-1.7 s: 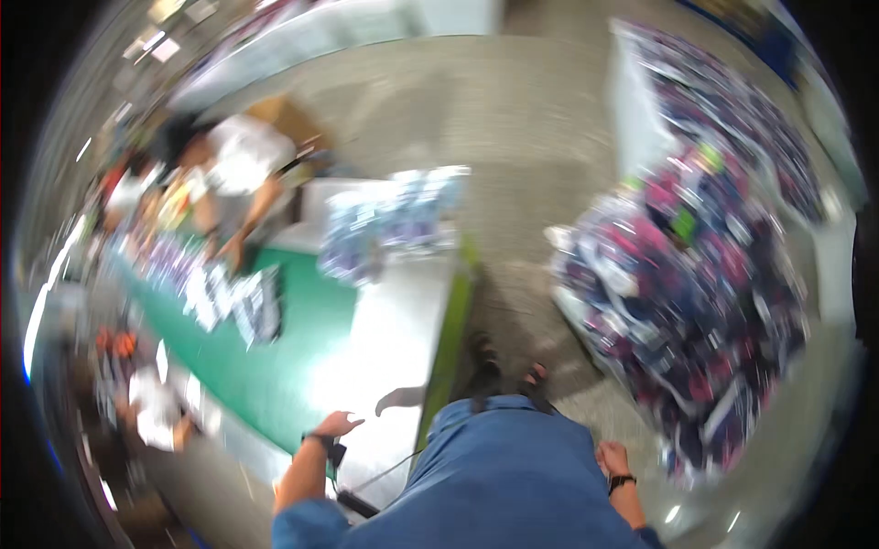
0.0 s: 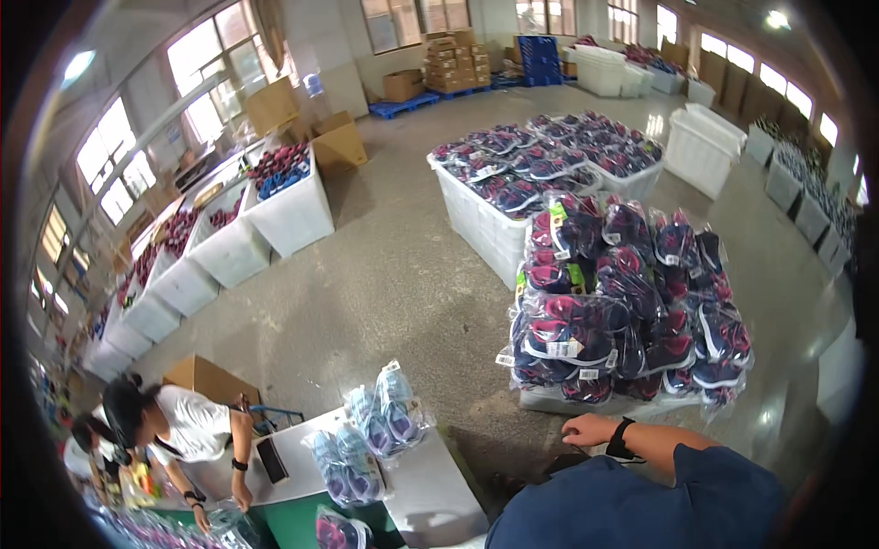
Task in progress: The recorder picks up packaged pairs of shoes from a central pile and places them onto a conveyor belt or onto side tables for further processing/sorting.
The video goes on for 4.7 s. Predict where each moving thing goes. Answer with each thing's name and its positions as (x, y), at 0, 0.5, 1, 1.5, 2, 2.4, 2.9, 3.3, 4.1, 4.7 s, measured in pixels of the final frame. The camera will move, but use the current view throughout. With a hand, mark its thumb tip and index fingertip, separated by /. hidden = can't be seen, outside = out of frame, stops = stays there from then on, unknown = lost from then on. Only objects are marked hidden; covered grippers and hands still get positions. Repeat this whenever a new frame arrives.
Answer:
bagged pair of navy and pink shoes: (343, 530) (436, 476) (652, 378) (697, 325) (691, 331) stops
bagged pair of navy and pink shoes: hidden hidden hidden (259, 529) (259, 529) (259, 529) (259, 529) (278, 546) outside outside
left hand: (305, 524)/(313, 506) (403, 488)/(416, 457) (608, 394)/(614, 387) (585, 437)/(581, 431) (506, 519)/(498, 515) outside outside outside outside outside
right hand: (562, 442)/(562, 432) (570, 445)/(555, 410) (669, 430)/(675, 388) (683, 361)/(688, 338) (650, 391)/(651, 370) (602, 426)/(592, 409) (560, 421)/(547, 409) (559, 431)/(547, 417) (535, 444)/(530, 432) (503, 457)/(489, 448)

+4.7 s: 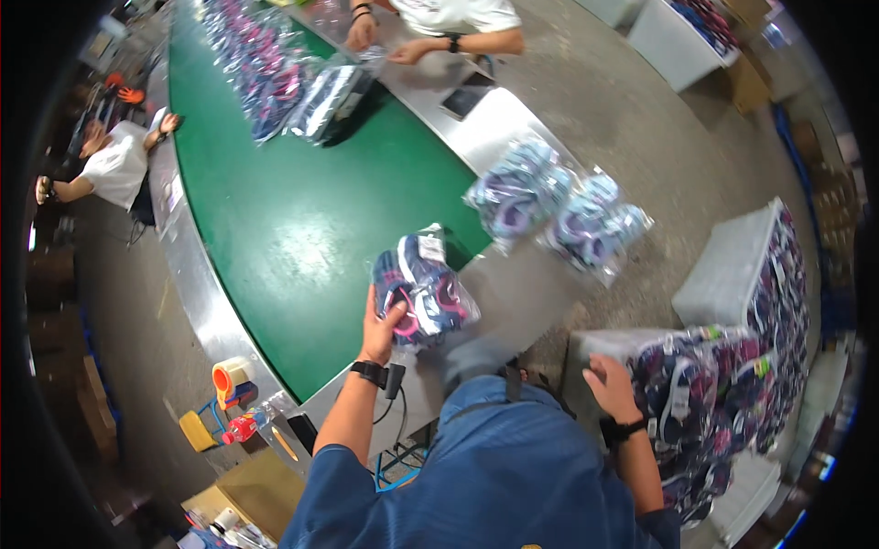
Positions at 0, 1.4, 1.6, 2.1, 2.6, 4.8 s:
bagged pair of navy and pink shoes: (419, 288) (685, 478) (688, 478) (691, 472) stops
bagged pair of navy and pink shoes: (334, 99) (334, 99) (334, 99) (334, 99) (334, 99) (516, 307)
left hand: (404, 305)/(384, 285) (598, 428)/(603, 404) (561, 408)/(560, 385) (472, 380)/(468, 359) (346, 293)/(334, 276) (616, 289)/(617, 307)
right hand: (589, 375)/(595, 357) (647, 471)/(669, 480) (651, 474)/(673, 480) (652, 446)/(678, 439) (648, 401)/(665, 385) (717, 406)/(730, 372)

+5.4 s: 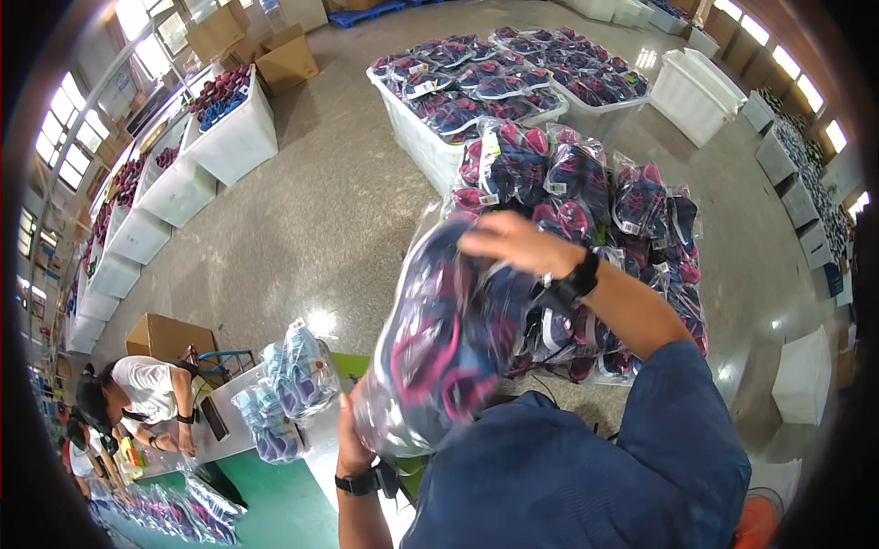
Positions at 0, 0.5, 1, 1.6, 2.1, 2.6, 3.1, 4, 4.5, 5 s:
bagged pair of navy and pink shoes: (442, 336) (497, 215) (340, 349) (317, 469) (290, 499) (335, 548) (288, 529) (332, 523) (359, 511) (359, 511)
left hand: (339, 399)/(376, 378) (345, 455)/(361, 446) (261, 432)/(257, 402) (272, 536)/(261, 521) outside outside outside outside (381, 533)/(391, 535) (370, 529)/(371, 522)
right hand: (467, 244)/(465, 248) (550, 190)/(547, 197) (414, 321)/(401, 330) (335, 436)/(326, 443) (314, 463)/(299, 435) (315, 545)/(303, 537) (245, 531)/(245, 521) (342, 506)/(348, 502) (358, 494)/(369, 490) (351, 503)/(362, 493)

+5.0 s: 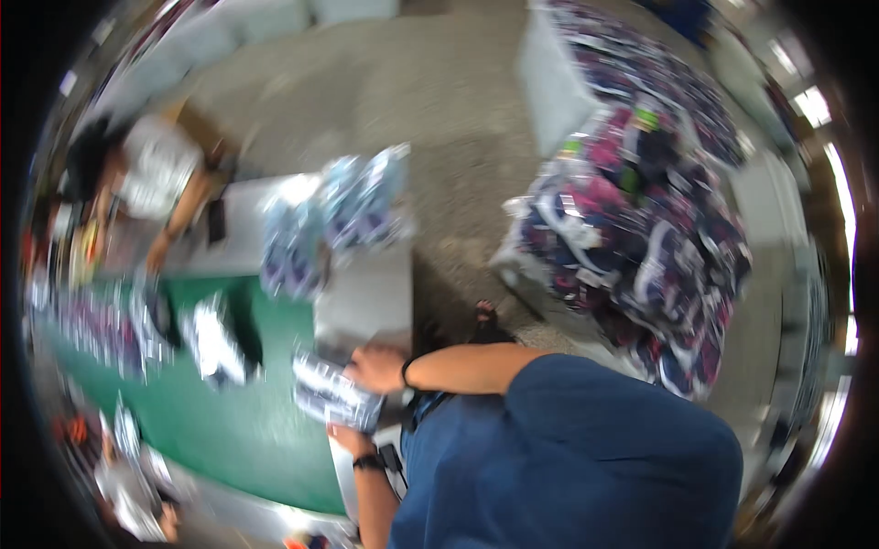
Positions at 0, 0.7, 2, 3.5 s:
bagged pair of navy and pink shoes: (336, 388) (571, 140) (627, 170) (627, 170)
bagged navy and pink shoes with green tag: (220, 340) (220, 340) (220, 340) (335, 409)
left hand: (338, 414)/(340, 406) (342, 345)/(353, 336) (324, 412)/(316, 412) (340, 434)/(318, 431)
right hand: (347, 376)/(360, 368) (623, 144)/(607, 132) (642, 282)/(629, 259) (494, 335)/(481, 309)

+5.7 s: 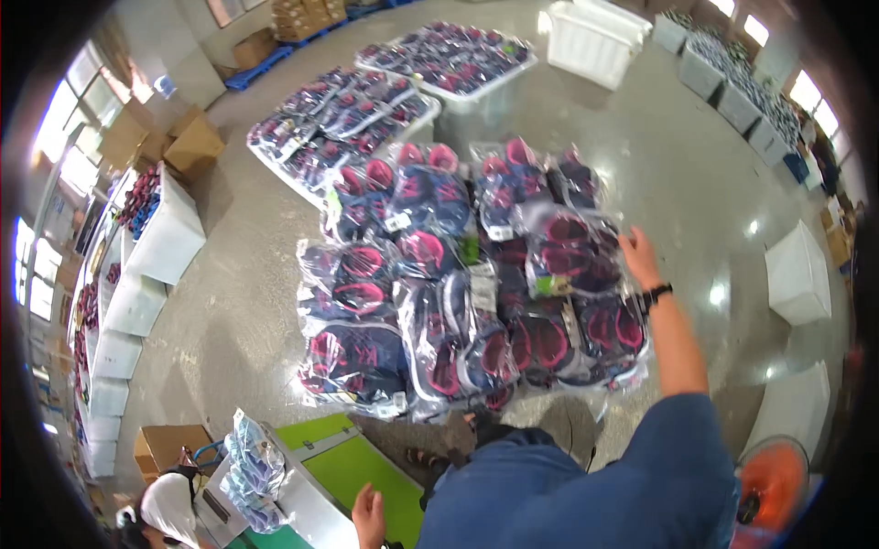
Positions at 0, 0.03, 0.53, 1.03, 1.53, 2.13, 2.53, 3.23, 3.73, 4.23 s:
left hand: (381, 497)/(369, 485) (386, 500)/(374, 488) (385, 537)/(379, 534) outside outside outside outside outside outside outside
right hand: (619, 236)/(626, 232) (624, 239)/(630, 234) (427, 445)/(415, 430) (361, 486)/(354, 476) (353, 492)/(347, 479) (355, 505)/(352, 490) (355, 513)/(350, 497) (355, 508)/(347, 495) (341, 506)/(332, 494) (335, 510)/(330, 497)

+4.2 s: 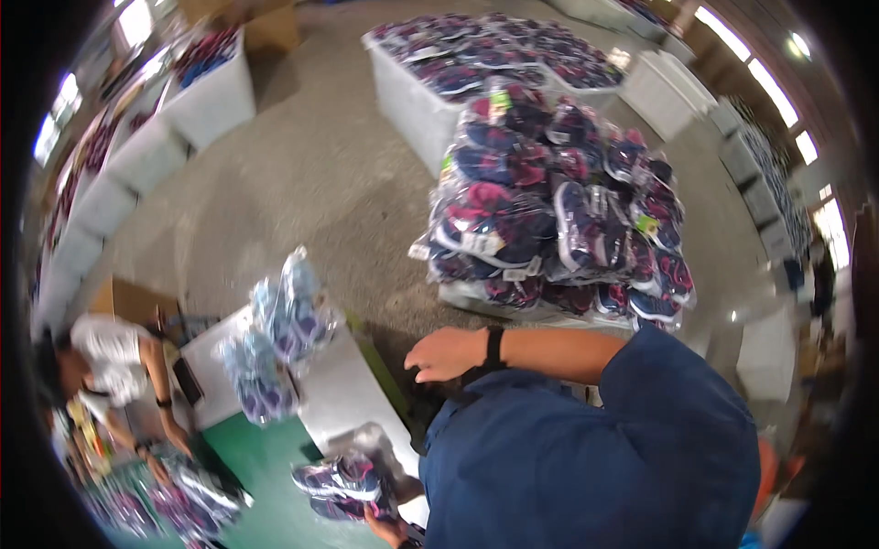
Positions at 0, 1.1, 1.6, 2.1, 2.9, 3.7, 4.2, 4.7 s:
bagged pair of navy and pink shoes: (346, 483) (640, 140) (611, 169) hidden hidden hidden hidden hidden
bagged pair of navy and pink shoes: (209, 491) (209, 491) (209, 491) (209, 491) (213, 464) (255, 449) (274, 470) (250, 441)
left hand: (362, 511)/(365, 502) (614, 206)/(597, 183) (494, 308)/(486, 296) (419, 483)/(411, 485) (240, 482)/(228, 487) (283, 438)/(280, 438) (278, 487)/(274, 469) (293, 491)/(244, 479)
right hand: (420, 381)/(410, 368) (618, 217)/(632, 171) (638, 216)/(631, 188) (586, 248)/(570, 230) (466, 345)/(447, 325) (459, 356)/(442, 339) (480, 360)/(463, 342) (453, 317)/(430, 293)

